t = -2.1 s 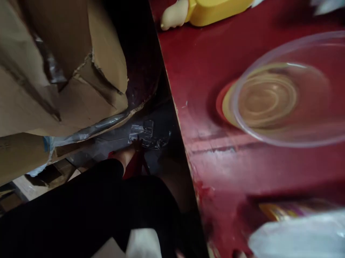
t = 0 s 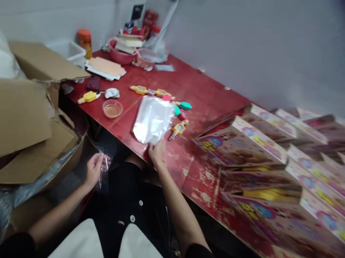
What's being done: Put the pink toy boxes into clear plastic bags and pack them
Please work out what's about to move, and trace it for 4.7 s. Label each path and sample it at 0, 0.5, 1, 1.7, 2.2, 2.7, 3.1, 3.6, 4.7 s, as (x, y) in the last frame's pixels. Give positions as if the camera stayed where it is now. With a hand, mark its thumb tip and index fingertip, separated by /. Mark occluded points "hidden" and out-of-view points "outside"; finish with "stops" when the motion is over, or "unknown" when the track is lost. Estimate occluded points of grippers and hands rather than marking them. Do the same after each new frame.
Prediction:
clear plastic bag: (102, 168) (148, 188) (224, 190) (199, 181) (171, 182) (190, 195) (181, 199) (208, 223) (188, 191)
pink toy box: (291, 219) (291, 219) (226, 170) (262, 182) stops
left hand: (104, 153)/(107, 158) (167, 178)/(156, 163) (273, 190)/(254, 173) (209, 121)/(203, 124) (149, 129)/(141, 121) (198, 198)/(188, 193) (195, 196)/(189, 194) (174, 179)/(164, 172) (172, 154)/(167, 152)

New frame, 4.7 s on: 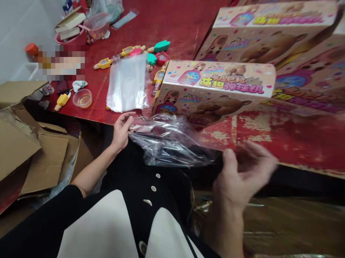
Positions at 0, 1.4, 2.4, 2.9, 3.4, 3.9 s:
clear plastic bag: (170, 142) outside (211, 73) (194, 96) (191, 133) (216, 100)
pink toy box: (213, 92) (213, 92) (213, 92) (196, 96) (226, 146) (223, 108)
left hand: (136, 115)/(135, 115) (160, 46)/(170, 39) (150, 90)/(150, 95) unknown
right hand: (230, 149)/(245, 143) (278, 49)/(268, 53) (221, 114)/(222, 112) (216, 98)/(212, 96) unknown

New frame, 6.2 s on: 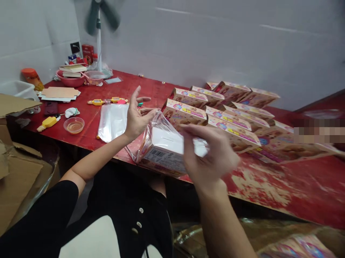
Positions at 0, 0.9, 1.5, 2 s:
clear plastic bag: (162, 145) (171, 145) (181, 144) (186, 152)
left hand: (157, 110)/(140, 85) (149, 102)/(131, 82) (146, 100)/(133, 82) (157, 119)/(158, 127)

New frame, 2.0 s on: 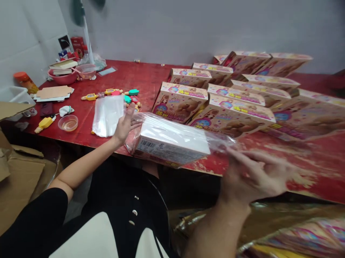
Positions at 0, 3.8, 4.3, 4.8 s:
clear plastic bag: (175, 138) hidden outside outside
pink toy box: (170, 143) hidden outside outside
left hand: (140, 107)/(145, 115) (194, 155)/(195, 142) (196, 158)/(196, 144) (193, 153)/(194, 140)

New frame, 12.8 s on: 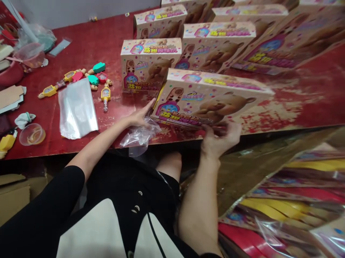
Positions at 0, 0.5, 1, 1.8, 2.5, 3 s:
pink toy box: (210, 99) (208, 99) (210, 95) (162, 101) (151, 106) (151, 106)
clear plastic bag: (139, 138) (138, 131) (139, 129) (109, 104) (180, 173) (223, 194)
left hand: (152, 129)/(154, 98) (157, 120)/(163, 86) (157, 124)/(161, 92) (80, 110)/(58, 67) (134, 124)/(131, 105) (153, 146)/(152, 135)
right hand: (203, 122)/(213, 126) (198, 125)/(208, 127) (181, 98)/(200, 73) (151, 101)/(156, 84) (208, 153)/(206, 142) unknown

